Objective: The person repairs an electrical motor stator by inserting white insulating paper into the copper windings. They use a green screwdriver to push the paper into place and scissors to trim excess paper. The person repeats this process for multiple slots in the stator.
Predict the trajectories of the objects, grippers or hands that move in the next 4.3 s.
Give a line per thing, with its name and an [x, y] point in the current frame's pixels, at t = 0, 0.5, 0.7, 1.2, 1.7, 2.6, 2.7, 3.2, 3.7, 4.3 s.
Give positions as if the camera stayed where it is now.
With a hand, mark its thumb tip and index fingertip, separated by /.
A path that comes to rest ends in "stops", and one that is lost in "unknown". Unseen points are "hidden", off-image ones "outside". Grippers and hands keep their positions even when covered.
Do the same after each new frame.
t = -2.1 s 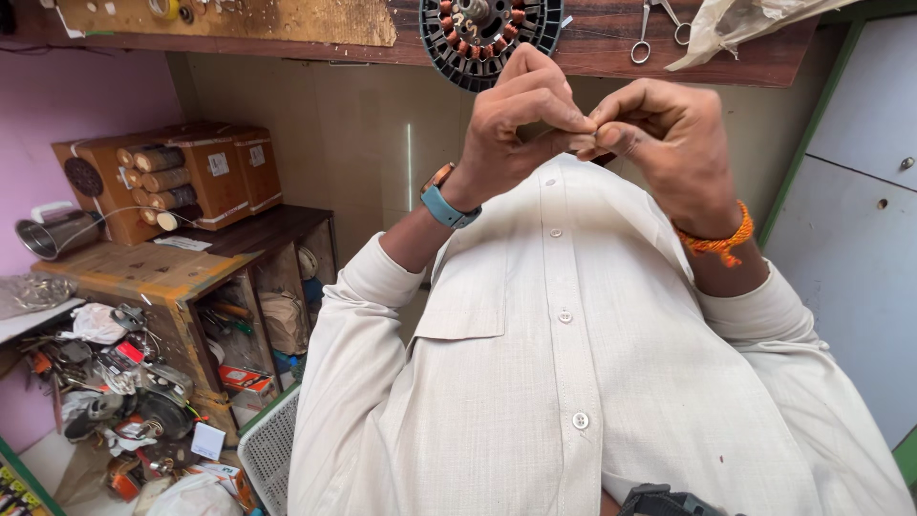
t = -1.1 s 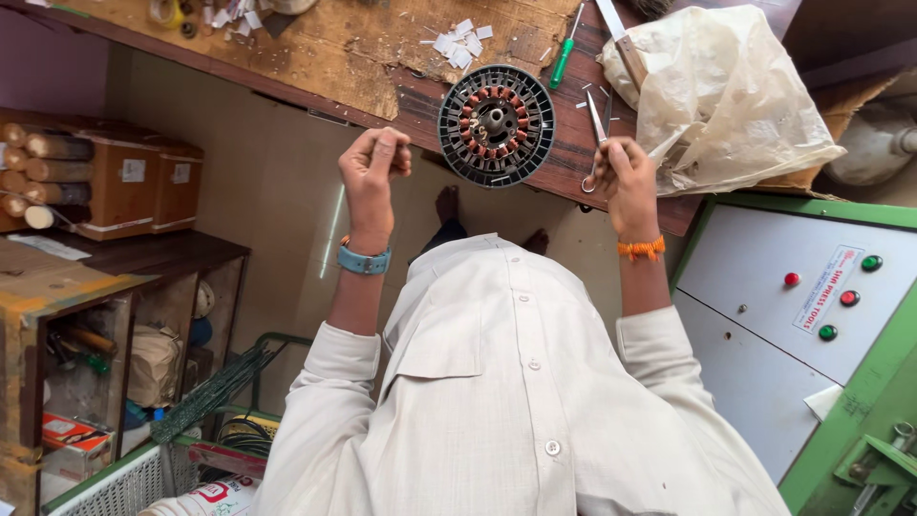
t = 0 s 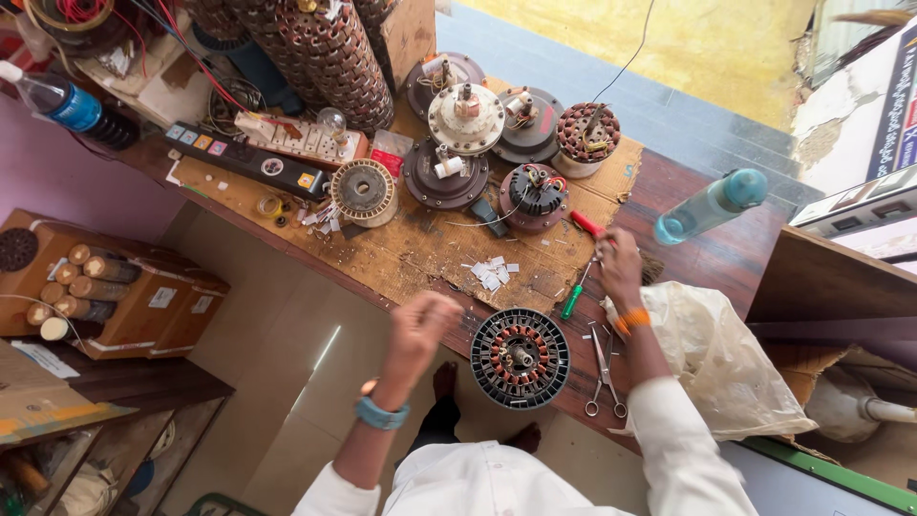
small folded insulating paper strip: hidden [625, 400] [622, 412] [593, 421] [605, 433] [600, 426] [603, 432] [616, 443] [599, 425] [580, 461]
left hand: [449, 308]/[458, 314] [623, 413]/[621, 396] [620, 413]/[615, 409] [597, 424]/[592, 412] [605, 433]/[602, 428] [600, 427]/[591, 420] [604, 434]/[603, 428] [611, 452]/[616, 444] [595, 425]/[596, 416] [572, 456]/[578, 458]
right hand: [602, 238]/[598, 235] [624, 400]/[630, 393] [623, 419]/[632, 417] [603, 421]/[598, 412] [605, 440]/[620, 439] [604, 430]/[598, 421] [613, 429]/[606, 427] [622, 445]/[617, 445] [605, 429]/[602, 424] [583, 469]/[594, 455]

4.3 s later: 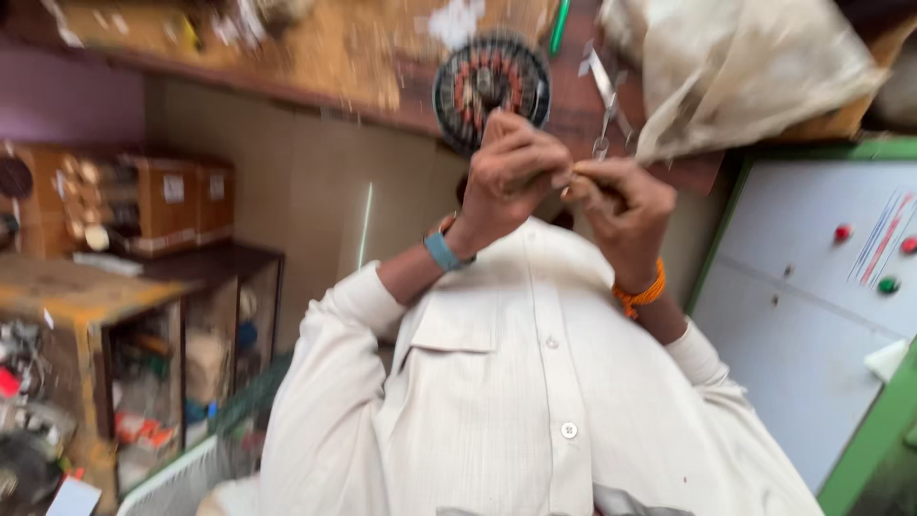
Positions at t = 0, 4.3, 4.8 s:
copper-wound motor stator: [490, 86] hidden [537, 102]
right hand: [571, 181]/[583, 164] [640, 61]/[657, 77] unknown

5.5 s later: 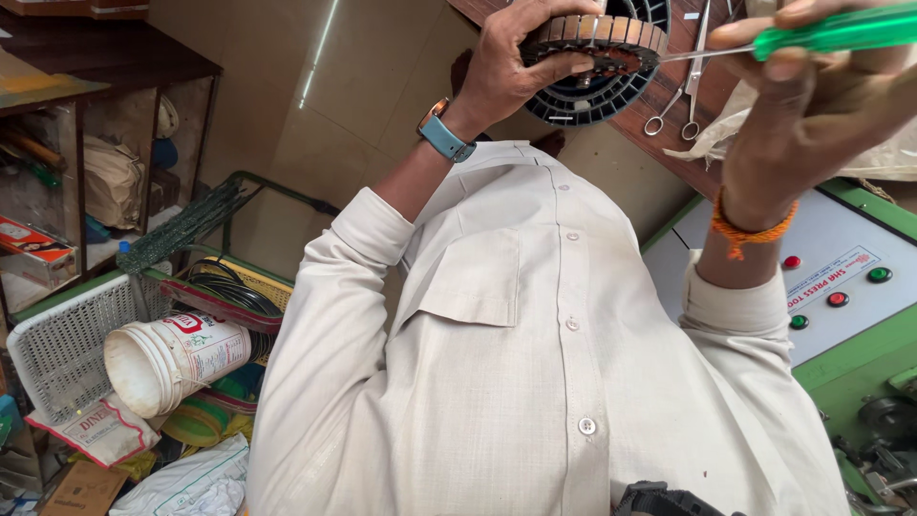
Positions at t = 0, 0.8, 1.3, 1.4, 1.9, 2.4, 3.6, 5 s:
copper-wound motor stator: [599, 43] [623, 33] [649, 27] [652, 24] [658, 19] [657, 19] [668, 19] [670, 18]
green screwdriver: [810, 36] [728, 13] [748, 63] [792, 51] [797, 32] [766, 34] [711, 16] outside
left hand: [590, 69]/[590, 13] [624, 64]/[613, 24] [639, 55]/[641, 5] [638, 52]/outside [640, 39]/[635, 0] [651, 48]/[645, 6] [633, 29]/outside unknown
right hand: [783, 60]/[886, 19] [690, 43]/outside [715, 68]/[832, 31] [749, 52]/[891, 12] [768, 36]/[908, 11] [735, 35]/[833, 3] [733, 20]/[737, 12] [758, 189]/[758, 176]

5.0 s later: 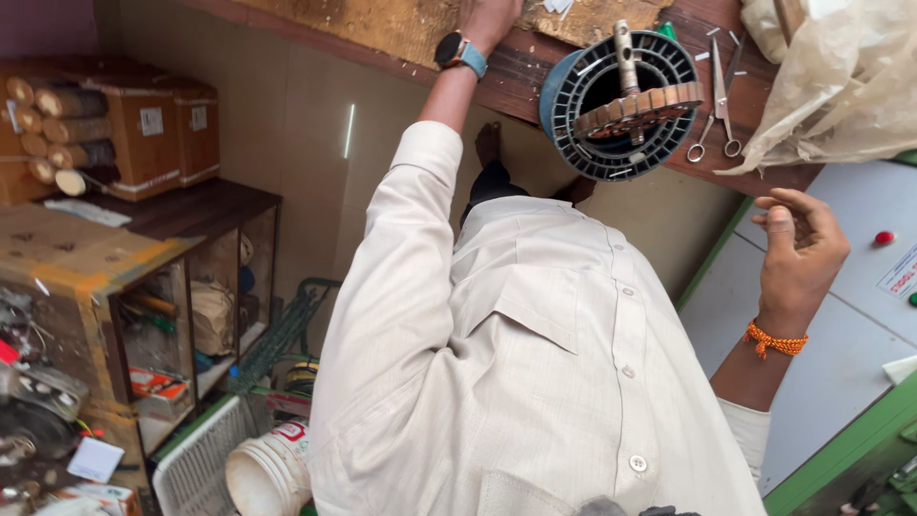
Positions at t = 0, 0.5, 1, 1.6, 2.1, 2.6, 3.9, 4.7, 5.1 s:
white insulating paper piece: hidden hidden hidden hidden [601, 189] [619, 176] [562, 284] [525, 184] [542, 110]
translucent whitish plastic bag: [838, 79] [838, 79] [838, 79] [838, 79] [838, 79] [838, 79] [838, 79] outside outside
right hand: [777, 209]/[773, 197] [747, 199]/[740, 190] [663, 176]/[653, 173] [627, 238]/[619, 239] [630, 210]/[629, 214] [619, 158]/[629, 150] [577, 285]/[581, 284] [790, 87]/[826, 81] [699, 154]/[743, 127]

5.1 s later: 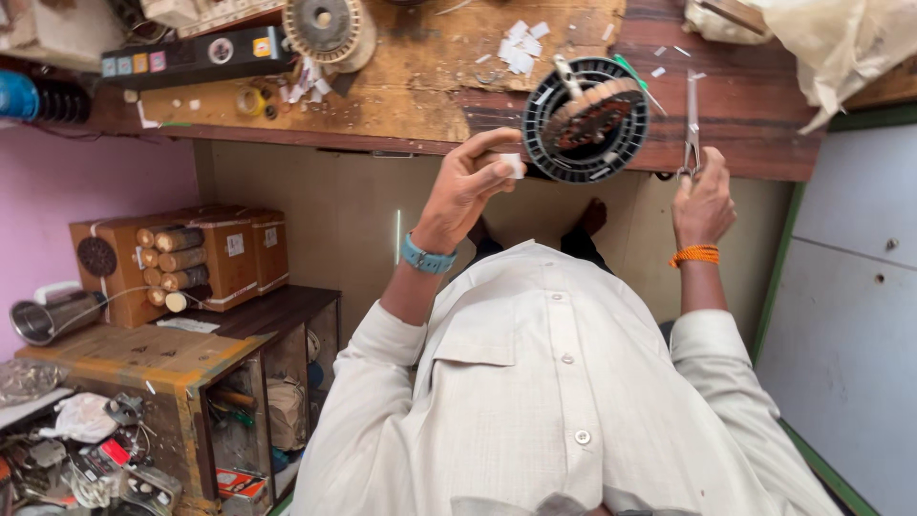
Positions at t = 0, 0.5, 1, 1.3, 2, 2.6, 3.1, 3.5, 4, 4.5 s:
steel scissors: [692, 136] [708, 167] [617, 172] [615, 177] [711, 145] [674, 154] [689, 161] [651, 144] [586, 166] [588, 170]
white insulating paper piece: [512, 166] [589, 122] [606, 122] [604, 128] [585, 115] [603, 196] [618, 191] [595, 145] [574, 119] [577, 118]
left hand: [504, 166]/[515, 149] [575, 114]/[585, 108] [602, 106]/[606, 106] [598, 112]/[602, 116] [589, 113]/[601, 87] [609, 196]/[618, 154] [608, 185]/[625, 174] [585, 138]/[597, 122] [565, 110]/[572, 105] [569, 109]/[575, 101]
right hand: [682, 174]/[711, 143] [656, 226]/[655, 194] [598, 245]/[589, 217] [599, 247]/[588, 225] [649, 203]/[627, 173] [614, 197]/[619, 182] [607, 173]/[634, 165] [602, 188]/[607, 162] [571, 246]/[557, 210] [572, 243]/[562, 208]

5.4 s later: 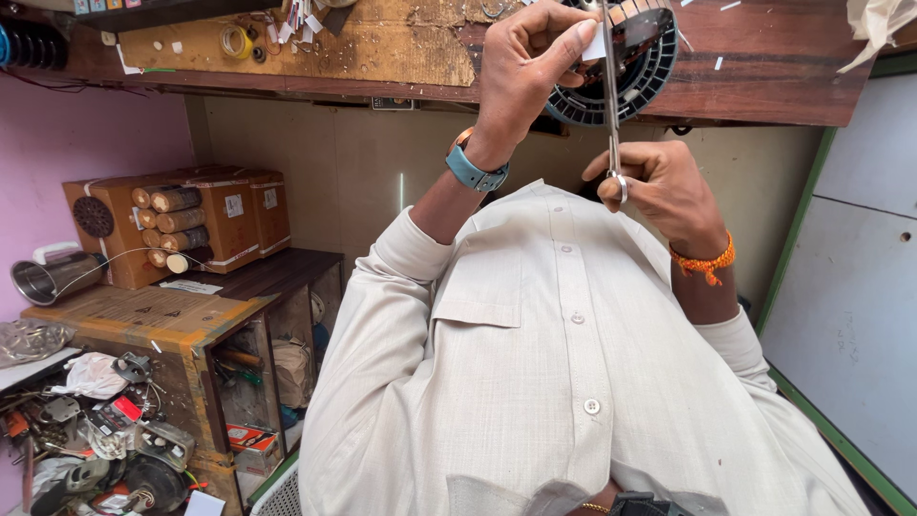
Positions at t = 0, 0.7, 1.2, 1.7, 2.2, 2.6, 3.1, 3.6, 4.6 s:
steel scissors: [610, 100] [634, 87] [605, 111] [643, 103] [610, 114] [603, 116] [645, 107] [741, 51] [745, 56]
white insulating paper piece: [593, 43] [594, 31] [592, 60] [587, 26] [594, 45] [592, 60] [591, 44] [586, 60] [602, 96]
left hand: [586, 28]/[595, 18] [573, 33]/[589, 15] [585, 50]/[592, 44] [570, 31]/[580, 19] [580, 48]/[590, 27] [582, 55]/[589, 43] [570, 48]/[585, 40] [567, 65]/[583, 48] [591, 94]/[597, 90]
right hand: [594, 188]/[593, 179] [593, 188]/[584, 142] [585, 203]/[582, 167] [605, 181]/[606, 169] [588, 213]/[577, 160] [586, 208]/[584, 173] [605, 189]/[608, 167] [714, 97]/[758, 80] [604, 98]/[607, 89]

